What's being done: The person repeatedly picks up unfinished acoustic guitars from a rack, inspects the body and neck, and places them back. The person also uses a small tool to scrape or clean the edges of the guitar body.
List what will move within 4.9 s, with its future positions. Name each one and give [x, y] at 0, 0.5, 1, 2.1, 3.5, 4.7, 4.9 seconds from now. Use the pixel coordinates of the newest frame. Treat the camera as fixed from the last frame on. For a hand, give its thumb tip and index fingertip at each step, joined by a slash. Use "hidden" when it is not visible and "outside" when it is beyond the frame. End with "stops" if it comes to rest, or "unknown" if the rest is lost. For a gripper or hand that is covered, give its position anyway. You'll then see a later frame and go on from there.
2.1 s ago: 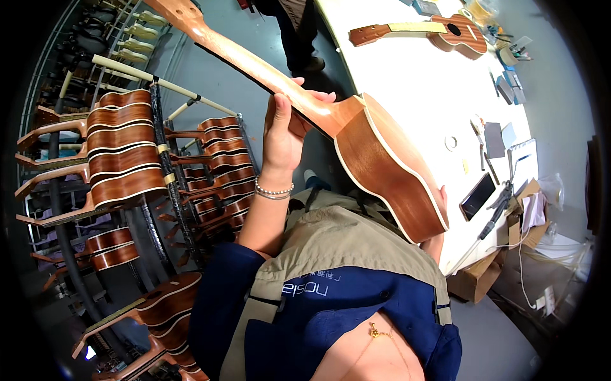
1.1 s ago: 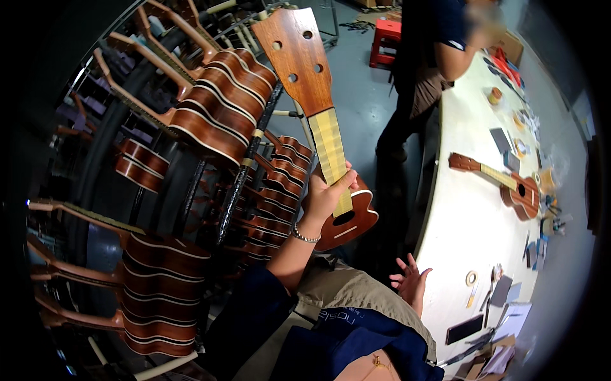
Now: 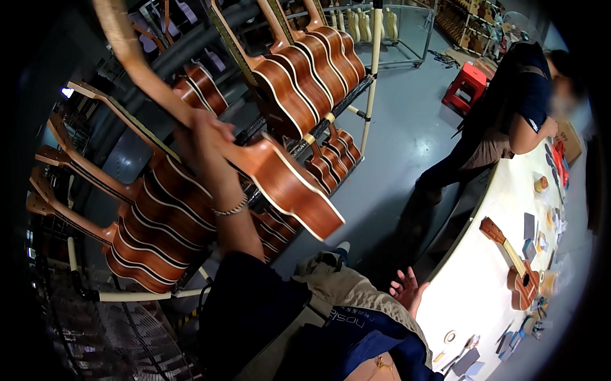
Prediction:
mahogany ukulele with taped fretboard: [277, 176] [236, 145] [260, 108] [273, 111] stops
mahogany ukulele with taped fretboard: [180, 189] [180, 189] [180, 189] [180, 189] [210, 169] [427, 287] [429, 287]
left hand: [199, 111]/[181, 95] [169, 39]/[164, 32] [220, 25]/[198, 30] [279, 280]/[287, 296] [179, 118]/[169, 120] [447, 223]/[454, 221] [446, 214]/[451, 214]
right hand: [431, 281]/[409, 268] [433, 268]/[410, 258] [434, 276]/[414, 267] [425, 283]/[406, 276] [408, 287]/[391, 281] [417, 354]/[424, 330] [418, 359]/[426, 334]

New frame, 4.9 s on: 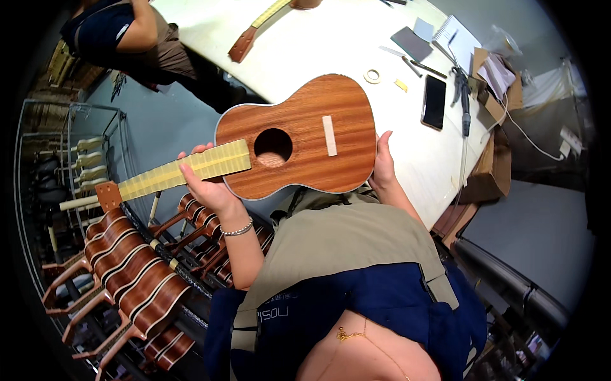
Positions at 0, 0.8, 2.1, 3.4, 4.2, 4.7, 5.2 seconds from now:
mahogany ukulele with taped fretboard: [284, 143] [282, 137] [304, 139] [303, 141] [292, 158] [296, 148] [302, 139]
left hand: [180, 167]/[185, 152] [185, 153]/[194, 145] [202, 152]/[206, 137] [212, 150]/[222, 143] [270, 153]/[282, 146] [205, 137]/[209, 129] [235, 116]/[220, 104]
right hand: [391, 130]/[357, 122] [395, 128]/[355, 121] [407, 134]/[372, 132] [360, 162]/[384, 123] [324, 193]/[328, 135] [348, 162]/[377, 105] [365, 154]/[378, 103]

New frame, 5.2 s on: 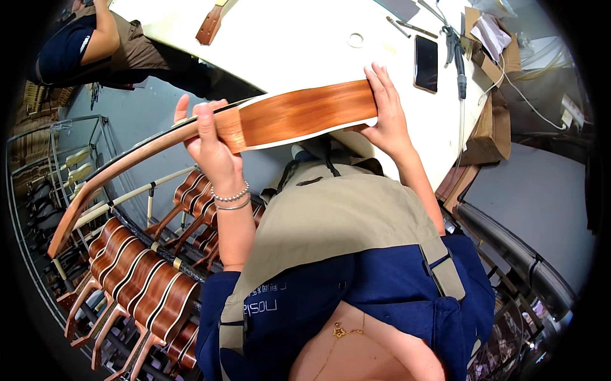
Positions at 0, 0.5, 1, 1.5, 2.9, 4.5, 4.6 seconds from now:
mahogany ukulele with taped fretboard: [286, 116] [290, 106] [280, 123] [278, 120] [277, 117] [271, 109] [271, 110]
small scraper blade with yellow taped handle: hidden hidden hidden [372, 93] [361, 97] [382, 83] [382, 83]
left hand: [204, 108]/[188, 96] [197, 106]/[182, 94] [209, 143]/[216, 143] [220, 144]/[233, 138] [221, 146]/[234, 140] [189, 148]/[198, 138] [190, 149]/[199, 139]
right hand: [356, 125]/[367, 69] [343, 116]/[357, 65] [380, 53]/[380, 49] [372, 92]/[373, 84] [363, 95]/[363, 89] [366, 70]/[330, 65] [367, 70]/[330, 65]

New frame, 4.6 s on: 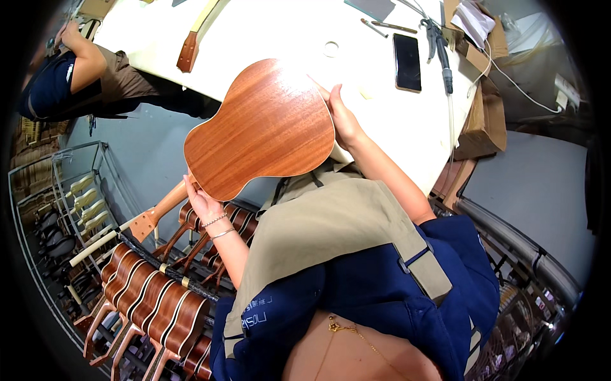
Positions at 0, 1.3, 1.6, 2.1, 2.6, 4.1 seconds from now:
mahogany ukulele with taped fretboard: [253, 133] [285, 136] [295, 126] [291, 114] [290, 130] [224, 252]
left hand: [184, 177]/[191, 166] [176, 203]/[172, 178] [189, 185]/[188, 159] [169, 177]/[165, 146] [150, 193]/[159, 158] [175, 285]/[170, 288]
right hand: [339, 83]/[304, 81] [353, 134]/[346, 100] [360, 122]/[353, 93] [370, 87]/[346, 84] [368, 89]/[335, 94] [294, 117]/[284, 142]

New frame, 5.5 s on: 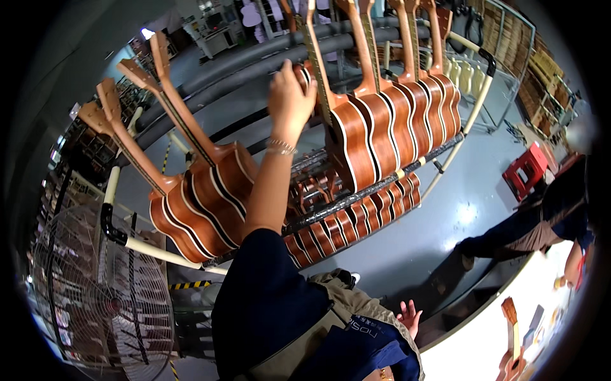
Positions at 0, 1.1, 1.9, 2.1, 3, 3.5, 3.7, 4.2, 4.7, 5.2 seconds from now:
mahogany ukulele with taped fretboard: [232, 176] [423, 291] [443, 317] [445, 316] [450, 327] [452, 328] [452, 327] [448, 336] [439, 351] [445, 342]
left hand: [310, 78]/[284, 64] [404, 151]/[412, 167] [491, 265]/[489, 272] [492, 260]/[490, 268] [496, 271]/[493, 278] [494, 268]/[493, 278] [495, 268]/[492, 277] [504, 293]/[502, 298] [498, 329]/[506, 323] [503, 303]/[506, 301]
right hand: [424, 312]/[412, 301] [429, 346]/[424, 325] outside/[432, 365] outside/[435, 367] outside/[435, 378] outside outside outside outside [415, 378]/outside

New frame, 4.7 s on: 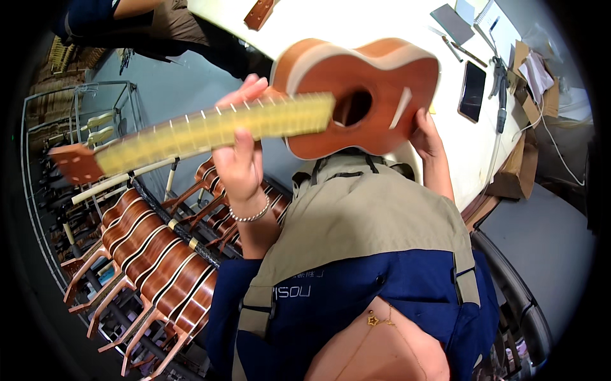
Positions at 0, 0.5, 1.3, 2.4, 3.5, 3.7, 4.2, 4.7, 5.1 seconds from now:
mahogany ukulele with taped fretboard: [348, 100] [337, 95] [329, 98] [310, 121] [324, 112] [333, 109] [362, 102] [326, 94] [328, 94]
left hand: [239, 128]/[234, 88] [215, 113]/[218, 89] [216, 114]/[225, 106] [291, 111]/[308, 104] [222, 96]/[218, 88] [233, 90]/[225, 81] [310, 86]/[286, 51] [231, 99]/[237, 89] [231, 104]/[240, 95]
right hand: [422, 111]/[407, 97] [395, 127]/[407, 101] [390, 136]/[409, 94] [366, 165]/[391, 94] [383, 135]/[415, 77] [391, 131]/[425, 74] [385, 127]/[410, 68] [432, 107]/[405, 89] [436, 111]/[407, 85]

